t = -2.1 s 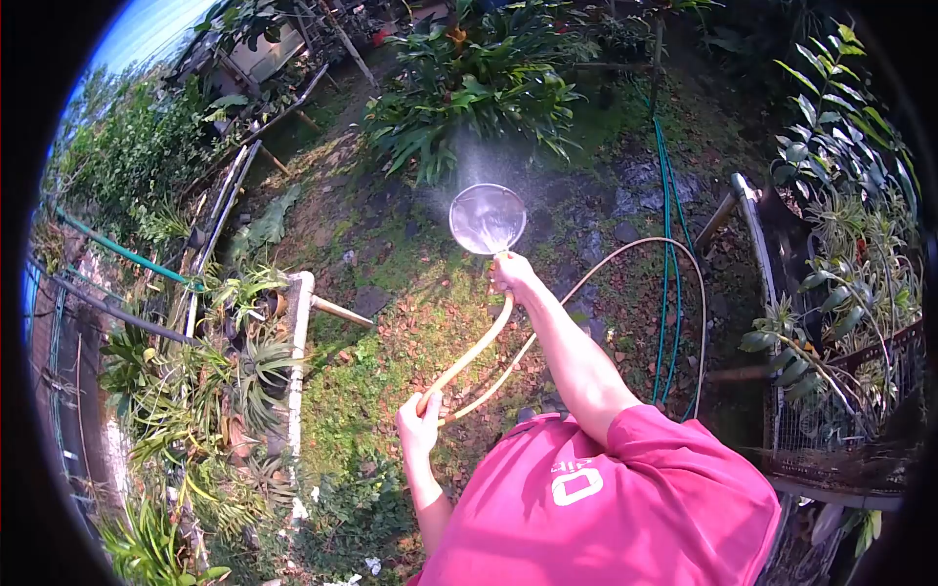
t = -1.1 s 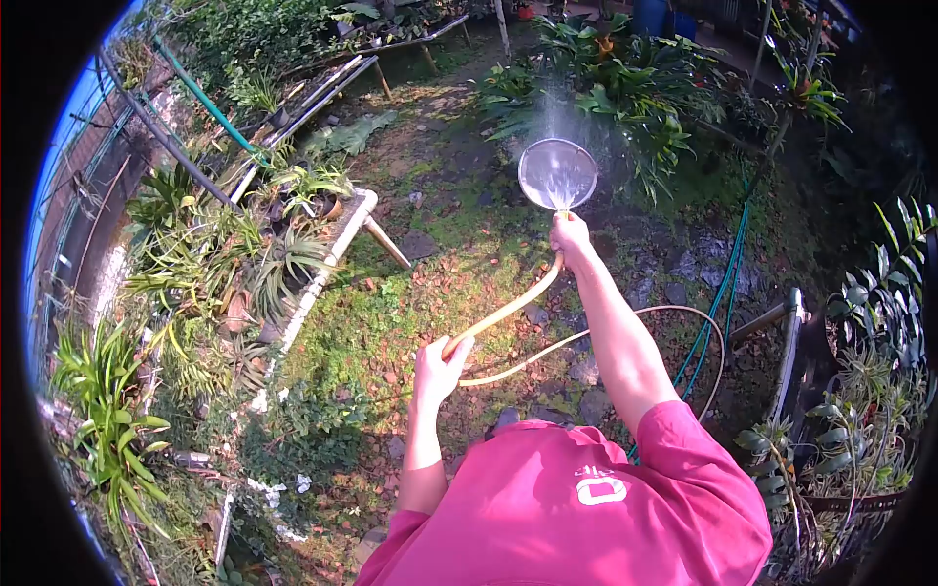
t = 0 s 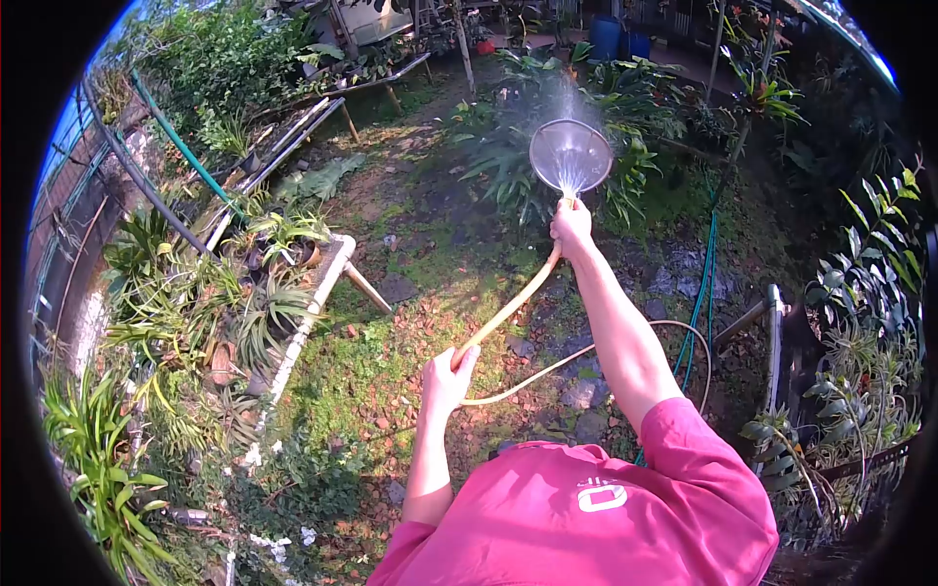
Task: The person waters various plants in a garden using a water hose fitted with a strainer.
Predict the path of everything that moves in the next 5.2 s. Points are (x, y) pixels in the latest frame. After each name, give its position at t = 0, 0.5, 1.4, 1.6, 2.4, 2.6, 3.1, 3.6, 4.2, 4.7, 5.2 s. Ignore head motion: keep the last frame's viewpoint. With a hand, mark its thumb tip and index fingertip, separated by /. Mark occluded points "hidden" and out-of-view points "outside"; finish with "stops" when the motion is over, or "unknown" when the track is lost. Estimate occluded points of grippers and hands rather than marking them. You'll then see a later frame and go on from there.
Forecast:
round mesh strainer: (570, 157) (581, 157) (586, 190) (586, 179) (470, 72) (408, 42) (445, 38) (482, 36) (605, 171) (739, 414) (746, 466)
yellow garden hose: (517, 302) (524, 302) (554, 324) (552, 316) (453, 213) (407, 184) (413, 172) (461, 173) (537, 278) (585, 431) (567, 522)
left hand: (474, 350)/(460, 368) (484, 347)/(469, 367) (522, 368)/(505, 384) (520, 363)/(506, 380) (422, 258)/(418, 279) (383, 234)/(382, 255) (391, 219)/(391, 241) (438, 222)/(433, 246) (485, 303)/(466, 318) (520, 422)/(499, 419) (503, 509)/(486, 503)
right hand: (561, 199)/(560, 202) (572, 200)/(568, 202) (583, 227)/(580, 230) (581, 219)/(578, 220) (474, 113)/(474, 115) (419, 82)/(419, 85) (441, 76)/(439, 79) (481, 75)/(480, 79) (593, 206)/(588, 209) (698, 423)/(687, 422) (693, 493)/(685, 494)

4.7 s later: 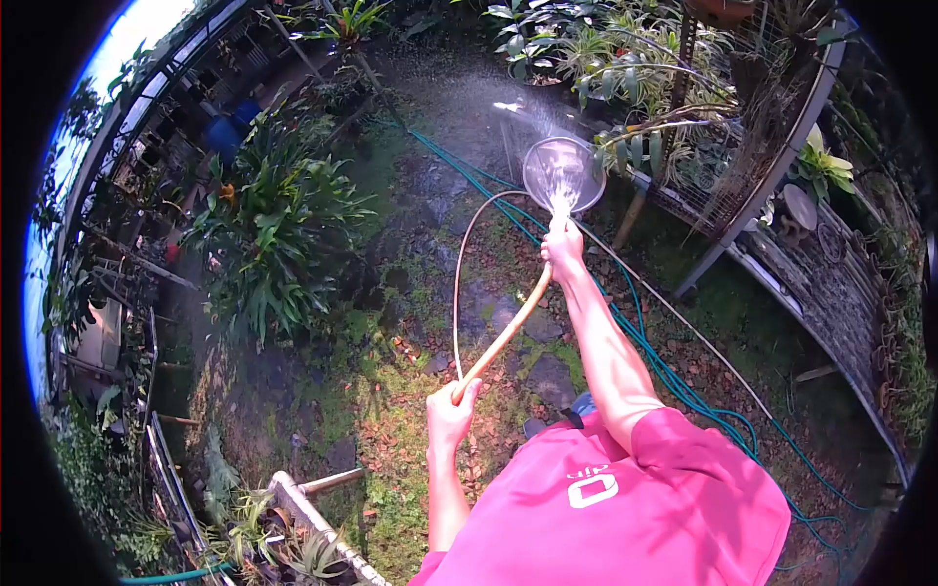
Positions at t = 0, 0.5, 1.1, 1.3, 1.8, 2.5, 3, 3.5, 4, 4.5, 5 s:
round mesh strainer: (564, 174) (614, 180) (647, 185) (650, 194) (673, 223) (738, 234) (747, 263) (786, 309) (824, 357) (838, 324) (857, 305)
yellow garden hose: (513, 325) (601, 369) (624, 365) (622, 385) (613, 415) (698, 422) (739, 433) (747, 475) (765, 505) (791, 472) (822, 448)
left hand: (478, 382)/(470, 402) (565, 427)/(555, 442) (608, 430)/(593, 448) (596, 452)/(582, 469) (570, 477)/(556, 494) (671, 487)/(654, 511) (724, 499)/(711, 513) (725, 532)/(713, 549) (736, 549)/(718, 563) (771, 526)/(759, 539) (807, 494)/(790, 511)
right hand: (555, 217)/(550, 227) (620, 239)/(617, 247) (644, 230)/(640, 237) (646, 245)/(642, 253) (656, 283)/(652, 287) (726, 284)/(719, 290) (747, 307)/(740, 315) (768, 359)/(767, 362) (803, 404)/(802, 405) (819, 368)/(814, 370) (844, 347)/(839, 353)

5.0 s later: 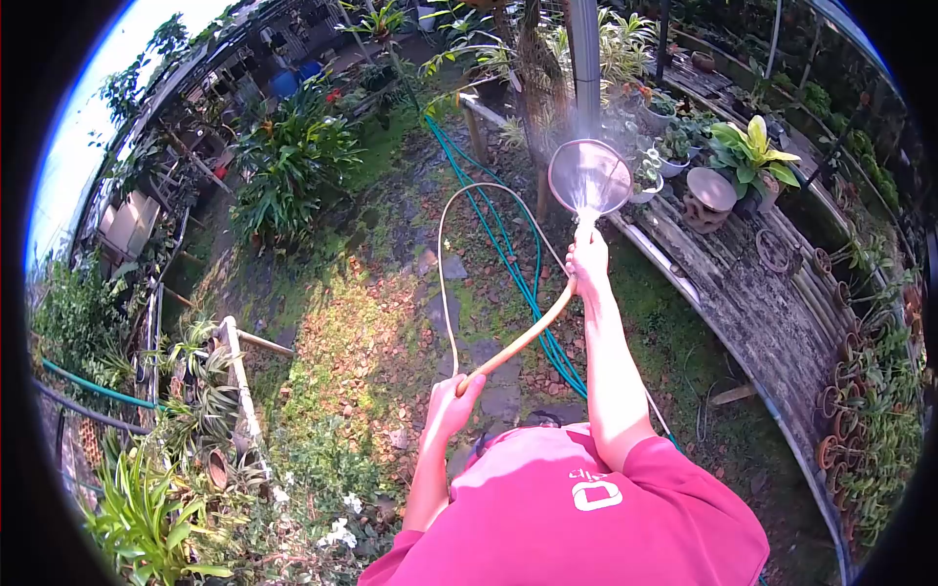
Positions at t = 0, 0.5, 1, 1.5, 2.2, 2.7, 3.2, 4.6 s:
round mesh strainer: (591, 177) (564, 188) (506, 179) (476, 180) (616, 200) (680, 190) (701, 200) (714, 198)
yellow garden hose: (529, 335) (516, 339) (472, 339) (450, 344) (526, 351) (636, 356) (646, 359) (676, 372)
left hand: (482, 376)/(468, 395) (473, 384)/(461, 401) (430, 383)/(428, 400) (410, 386)/(408, 402) (471, 385)/(456, 402) (592, 400)/(573, 420) (600, 396)/(579, 417) (645, 414)/(627, 425)
right hand: (580, 227)/(576, 234) (559, 233)/(555, 240) (506, 230)/(505, 233) (481, 232)/(480, 232) (599, 247)/(601, 250) (678, 239)/(675, 246) (692, 248)/(687, 256) (710, 250)/(706, 253)

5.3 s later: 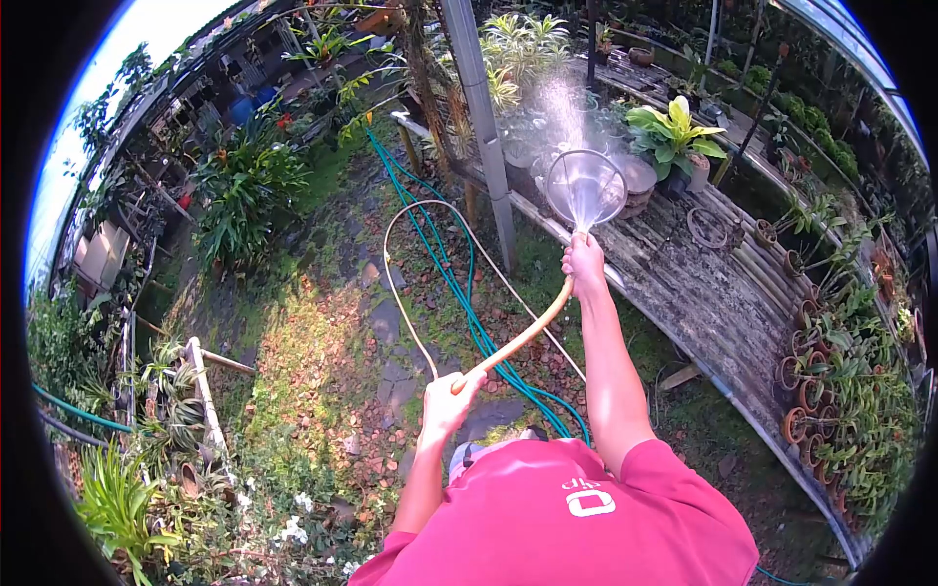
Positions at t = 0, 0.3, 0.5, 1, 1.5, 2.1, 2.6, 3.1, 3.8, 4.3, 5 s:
round mesh strainer: (585, 188) (580, 189) (578, 191) (596, 221) (630, 241) (603, 231) (528, 248) (576, 271) (611, 197) (621, 178) (614, 163)
yellow garden hose: (529, 333) (514, 334) (505, 334) (492, 346) (510, 359) (494, 371) (455, 397) (531, 422) (591, 389) (590, 377) (567, 366)
left hand: (482, 378)/(464, 399) (463, 375)/(446, 396) (455, 377)/(438, 397) (434, 382)/(417, 400) (450, 383)/(427, 399) (434, 392)/(414, 406) (403, 421)/(384, 433) (485, 452)/(462, 468) (558, 440)/(538, 460) (563, 432)/(544, 458) (531, 429)/(518, 451)
right hand: (575, 233)/(572, 235) (568, 236)/(565, 237) (564, 235)/(561, 238) (570, 261)/(567, 266) (601, 282)/(598, 285) (579, 280)/(577, 283) (521, 296)/(521, 303) (577, 319)/(574, 322) (613, 255)/(609, 259) (615, 233)/(611, 238) (604, 222)/(600, 224)

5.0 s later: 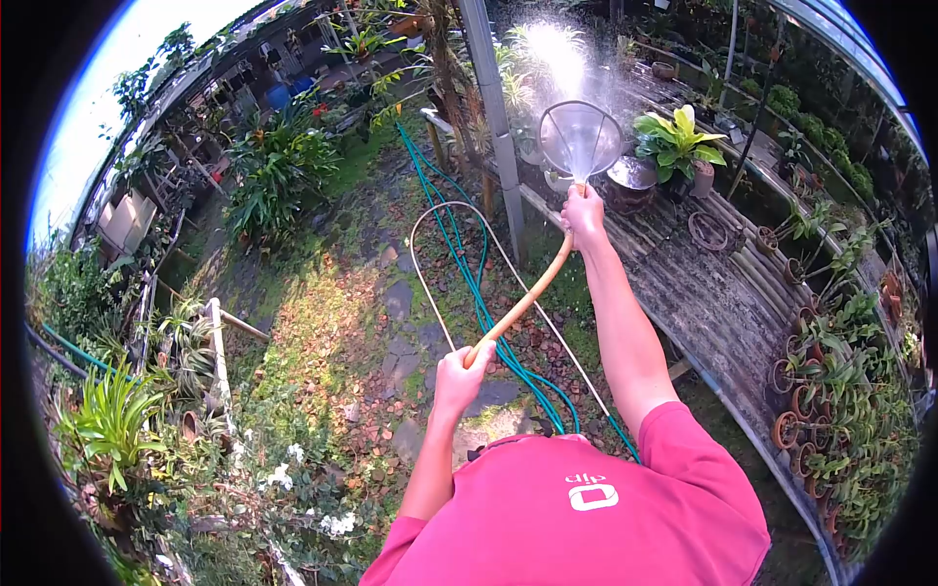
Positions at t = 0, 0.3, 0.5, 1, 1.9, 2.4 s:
round mesh strainer: (580, 139) (582, 146) (558, 154) (571, 194) (628, 243) (603, 268)
yellow garden hose: (531, 297) (522, 303) (517, 312) (509, 336) (516, 376) (514, 401)
left hand: (492, 344)/(481, 369) (482, 347)/(472, 372) (477, 353)/(465, 379) (464, 369)/(454, 390) (459, 395)/(440, 410) (456, 415)/(440, 429)
right hand: (572, 186)/(569, 188) (571, 192)/(568, 196) (556, 200)/(553, 203) (562, 237)/(559, 241) (604, 292)/(598, 294) (588, 317)/(584, 318)

